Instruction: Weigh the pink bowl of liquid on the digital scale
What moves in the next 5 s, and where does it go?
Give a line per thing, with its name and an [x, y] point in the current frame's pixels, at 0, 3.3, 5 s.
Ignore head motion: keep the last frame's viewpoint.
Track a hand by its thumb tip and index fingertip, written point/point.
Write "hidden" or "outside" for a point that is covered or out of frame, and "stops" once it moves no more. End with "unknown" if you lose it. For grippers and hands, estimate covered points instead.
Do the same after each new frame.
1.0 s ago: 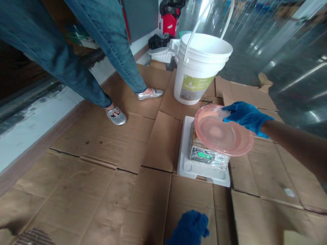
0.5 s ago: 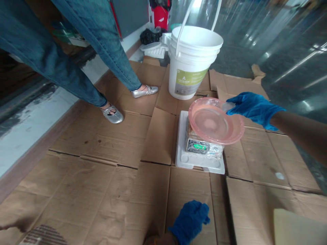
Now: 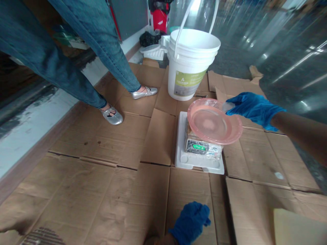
small translucent plastic cap: [228, 107] hidden [239, 113]

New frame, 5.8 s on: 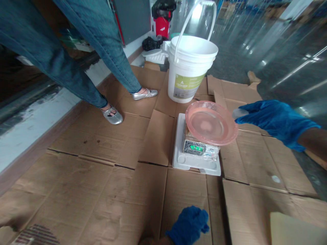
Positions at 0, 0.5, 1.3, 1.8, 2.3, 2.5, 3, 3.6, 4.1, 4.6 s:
small translucent plastic cap: [239, 114] [240, 113] [244, 107] [245, 109] [246, 110] [249, 111] [248, 110] [243, 114] [258, 112] outside
left hand: [206, 222]/[201, 231] [209, 219]/[201, 229] [207, 211]/[202, 229] unknown
right hand: [237, 118]/[236, 112] [238, 117]/[236, 113] [240, 114]/[240, 106] unknown

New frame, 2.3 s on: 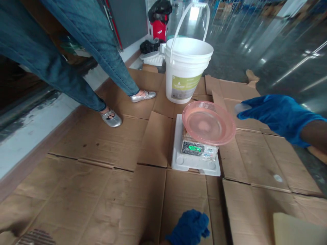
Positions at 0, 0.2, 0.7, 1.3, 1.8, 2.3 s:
small translucent plastic cap: [242, 109] [244, 109] [243, 109] [239, 113] [253, 110] outside
left hand: [209, 222]/[201, 232] [205, 227]/[201, 233] [206, 226]/[201, 234] [208, 216]/[203, 234] [213, 217]/[207, 237] [224, 227]/[210, 236]
right hand: [238, 114]/[239, 106] [243, 117]/[242, 109] [238, 113]/[241, 107] [234, 119]/[235, 112] [245, 115]/[246, 109] outside

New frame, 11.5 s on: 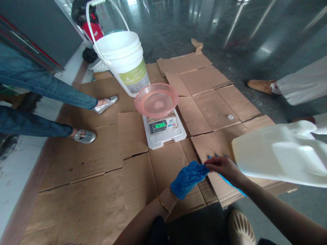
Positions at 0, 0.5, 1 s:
left hand: [196, 167]/[202, 164] [202, 176]/[205, 175] unknown

